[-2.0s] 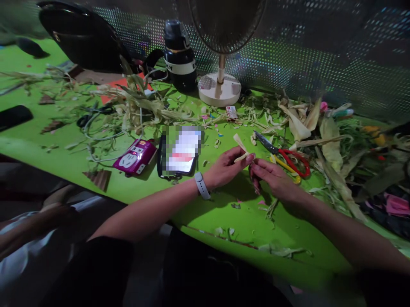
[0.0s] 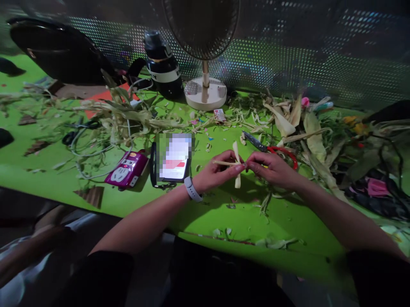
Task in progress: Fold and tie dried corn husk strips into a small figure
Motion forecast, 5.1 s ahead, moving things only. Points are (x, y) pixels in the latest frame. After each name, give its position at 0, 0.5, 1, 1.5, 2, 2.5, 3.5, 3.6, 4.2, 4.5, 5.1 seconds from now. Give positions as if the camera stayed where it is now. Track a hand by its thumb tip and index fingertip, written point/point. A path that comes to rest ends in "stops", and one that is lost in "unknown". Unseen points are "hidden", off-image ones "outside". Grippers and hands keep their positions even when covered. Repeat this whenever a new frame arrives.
small corn husk figure: (237, 165) (239, 167) (238, 174) (240, 162) (242, 176) (246, 191) (244, 200) (244, 197) (235, 175) (235, 174) (238, 158)
left hand: (246, 168)/(242, 169) (247, 168)/(241, 176) (248, 175)/(238, 180) (252, 166)/(244, 172) (251, 184)/(243, 185) (251, 194)/(243, 195) (258, 202)/(237, 208) (259, 193)/(241, 204) (245, 162)/(239, 177) (242, 166)/(237, 179) (244, 161)/(246, 163)
right hand: (246, 165)/(248, 171) (247, 172)/(245, 176) (251, 178)/(249, 183) (249, 170)/(248, 174) (255, 185)/(252, 188) (255, 170)/(255, 188) (237, 167)/(249, 183) (240, 163)/(250, 180) (249, 180)/(249, 190) (249, 167)/(256, 182) (236, 172)/(242, 185)

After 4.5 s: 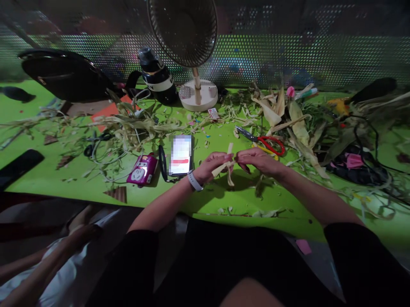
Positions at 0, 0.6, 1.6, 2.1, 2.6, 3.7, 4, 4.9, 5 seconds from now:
small corn husk figure: (228, 163) (229, 150) (221, 165) (232, 136) (227, 143) (230, 151) (229, 151) (225, 142) (223, 145)
left hand: (232, 156)/(230, 167) (233, 152)/(236, 153) (230, 165)/(228, 169) (215, 142)/(220, 133) (227, 145)/(230, 144) (233, 151)/(231, 151) (232, 152)/(229, 154) (228, 145)/(228, 140) (230, 147)/(226, 143)
right hand: (237, 156)/(245, 167) (228, 161)/(235, 171) (233, 159)/(246, 167) (245, 137)/(247, 149) (232, 151)/(237, 159) (236, 151)/(240, 156) (236, 154)/(241, 161) (233, 154)/(233, 156) (234, 158)/(233, 160)

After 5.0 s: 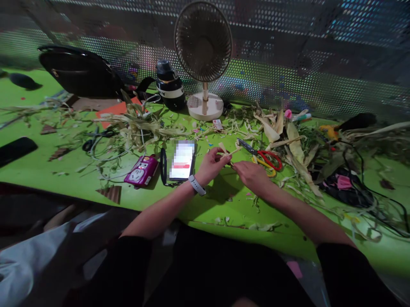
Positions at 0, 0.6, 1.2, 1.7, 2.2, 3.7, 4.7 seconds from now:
small corn husk figure: (226, 154) (228, 158) (231, 164) (232, 154) (234, 158) (226, 153) (230, 161)
left hand: (233, 157)/(229, 153) (232, 164)/(230, 156) (235, 170)/(231, 166) (232, 159)/(230, 153) (235, 162)/(236, 157) (231, 156)/(226, 150) (236, 170)/(237, 167)
right hand: (235, 168)/(234, 170) (234, 167)/(234, 167) (234, 169)/(236, 173) (236, 165)/(237, 168) (238, 164)/(239, 167) (234, 166)/(233, 161) (237, 170)/(233, 172)

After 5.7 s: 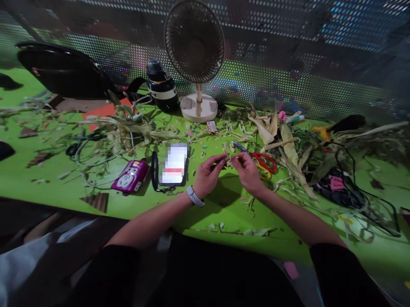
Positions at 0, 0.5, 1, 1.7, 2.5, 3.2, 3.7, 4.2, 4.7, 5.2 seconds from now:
small corn husk figure: (227, 158) (230, 158) (227, 155) (225, 165) (226, 169) (230, 178) (233, 184) (232, 180) (226, 167) (224, 159)
left hand: (226, 163)/(227, 157) (227, 161)/(229, 156) (224, 159)/(226, 152) (220, 168)/(227, 164) (233, 169)/(236, 171) (235, 179)/(234, 180) (239, 183)/(235, 191) (238, 178)/(235, 185) (231, 166)/(230, 173) (226, 158)/(228, 162)
right hand: (232, 159)/(233, 160) (233, 161)/(234, 161) (231, 167)/(228, 164) (233, 161)/(235, 165) (231, 162)/(237, 173) (238, 155)/(242, 170) (231, 160)/(240, 171) (227, 163)/(237, 175) (230, 168)/(239, 177) (230, 170)/(236, 174)

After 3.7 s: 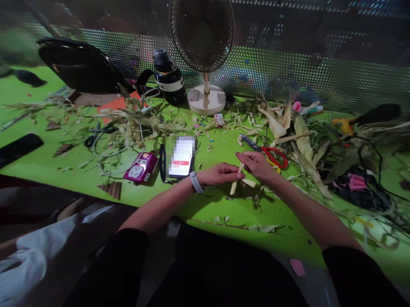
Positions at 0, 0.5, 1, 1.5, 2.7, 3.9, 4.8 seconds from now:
small corn husk figure: (239, 177) (239, 173) (232, 160) (231, 152) (234, 158) (230, 149) (232, 158)
left hand: (246, 177)/(241, 185) (245, 172)/(242, 179) (238, 159)/(236, 167) (233, 151)/(234, 155) (234, 162)/(236, 154) (230, 151)/(227, 147) (234, 163)/(236, 159)
right hand: (237, 153)/(247, 165) (233, 156)/(244, 169) (236, 161)/(245, 171) (236, 163)/(242, 167) (236, 164)/(238, 166) (236, 159)/(238, 155) (236, 160)/(235, 161)

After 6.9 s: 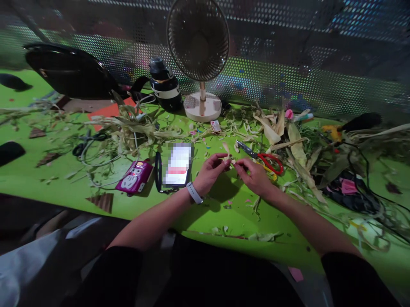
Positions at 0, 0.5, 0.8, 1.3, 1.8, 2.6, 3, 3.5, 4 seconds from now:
left hand: (230, 163)/(228, 157) (230, 163)/(230, 157) (221, 156)/(226, 156) (232, 162)/(233, 159) (234, 166)/(232, 164) (234, 169)/(232, 164) (233, 166)/(230, 160) stops
right hand: (234, 168)/(233, 168) (236, 170)/(232, 169) (239, 163)/(237, 161) (240, 161)/(238, 162) (237, 167)/(233, 166) (238, 169)/(233, 169) (238, 167)/(233, 166) stops

